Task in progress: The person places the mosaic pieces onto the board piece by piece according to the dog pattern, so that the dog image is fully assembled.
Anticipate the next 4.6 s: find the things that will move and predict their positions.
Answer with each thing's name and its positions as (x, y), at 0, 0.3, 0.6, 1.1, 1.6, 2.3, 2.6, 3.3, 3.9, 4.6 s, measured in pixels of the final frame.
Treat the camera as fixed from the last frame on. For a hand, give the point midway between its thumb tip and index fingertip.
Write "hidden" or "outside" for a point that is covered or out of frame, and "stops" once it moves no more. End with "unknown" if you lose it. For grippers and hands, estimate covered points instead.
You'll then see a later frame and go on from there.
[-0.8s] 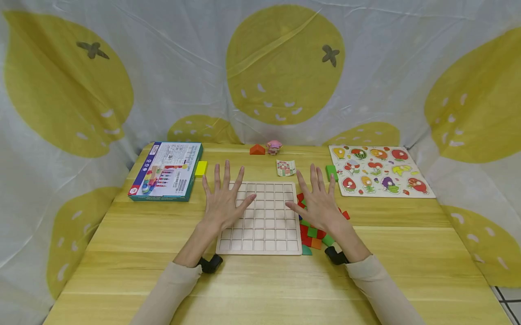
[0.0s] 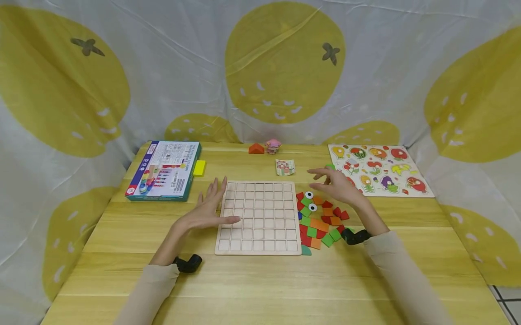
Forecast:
red quarter-circle tile: (300, 196) (300, 196) (299, 196) (300, 193) (298, 189) (262, 184) stops
left hand: (227, 198) (221, 210) (221, 213) unknown
right hand: (304, 180) (299, 193) (297, 194) (297, 194) (292, 191) (256, 186) (253, 187) (263, 183) (314, 200) (315, 195)

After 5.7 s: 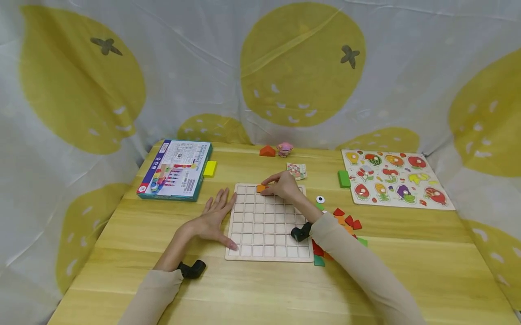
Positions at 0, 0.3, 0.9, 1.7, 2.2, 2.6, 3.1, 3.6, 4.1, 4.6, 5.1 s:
red quarter-circle tile: (312, 210) (312, 210) (312, 210) (314, 206) (314, 199) (314, 197) (258, 187) (251, 188) stops
right hand: (257, 189) (255, 190) (303, 198) (307, 205) (310, 202) (309, 199) (255, 189) (246, 189) (246, 190) (307, 188) (316, 189)

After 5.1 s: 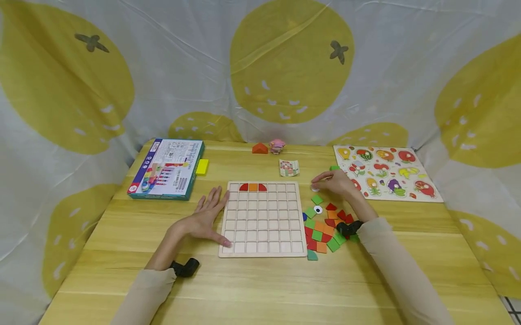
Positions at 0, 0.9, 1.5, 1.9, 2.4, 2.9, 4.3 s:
white eye tile: (316, 189) (315, 186) (297, 180) (246, 193) stops
right hand: (308, 186) (309, 188) (290, 184) (242, 195) (237, 195) (236, 196) (327, 206)

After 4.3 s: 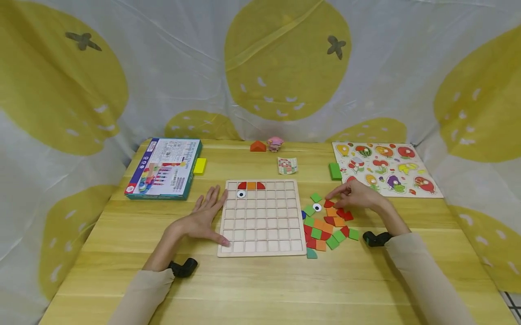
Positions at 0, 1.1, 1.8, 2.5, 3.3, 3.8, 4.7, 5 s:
red quarter-circle tile: (329, 204) (329, 204) (326, 196) (234, 192) stops
green square tile: (316, 198) (316, 198) (316, 198) (316, 198) (316, 198) (316, 198) (304, 187) (255, 203)
right hand: (326, 204) (324, 198) (321, 197) (229, 194) (235, 193) (309, 194) (298, 190) (253, 203)

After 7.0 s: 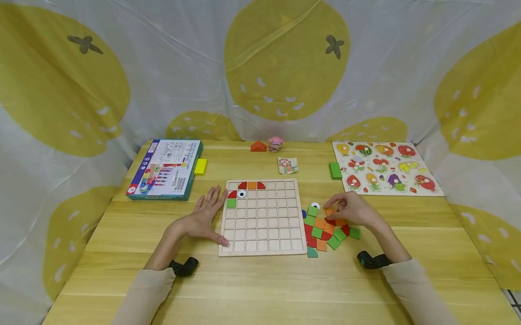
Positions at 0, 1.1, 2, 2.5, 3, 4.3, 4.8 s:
red quarter-circle tile: hidden (335, 204) (332, 200) (255, 205) (231, 210) stops
right hand: (321, 214) (331, 205) (325, 203) (249, 207) (224, 213) (250, 199) (316, 204)

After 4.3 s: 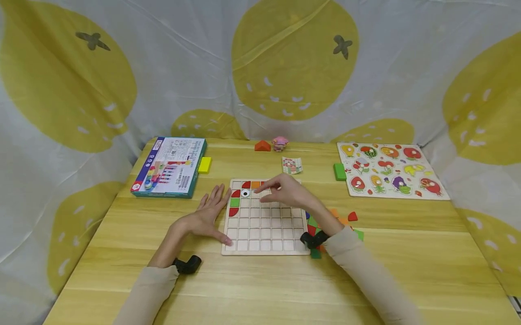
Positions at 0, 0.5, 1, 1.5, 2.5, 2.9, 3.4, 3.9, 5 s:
red square tile: (312, 230) (312, 230) (312, 230) (312, 230) (312, 230) (312, 229) (314, 227) (313, 230) (282, 205)
right hand: (254, 198) (319, 205) (319, 209) (339, 215) (313, 237) (313, 235) (309, 232) (308, 230) (274, 208)

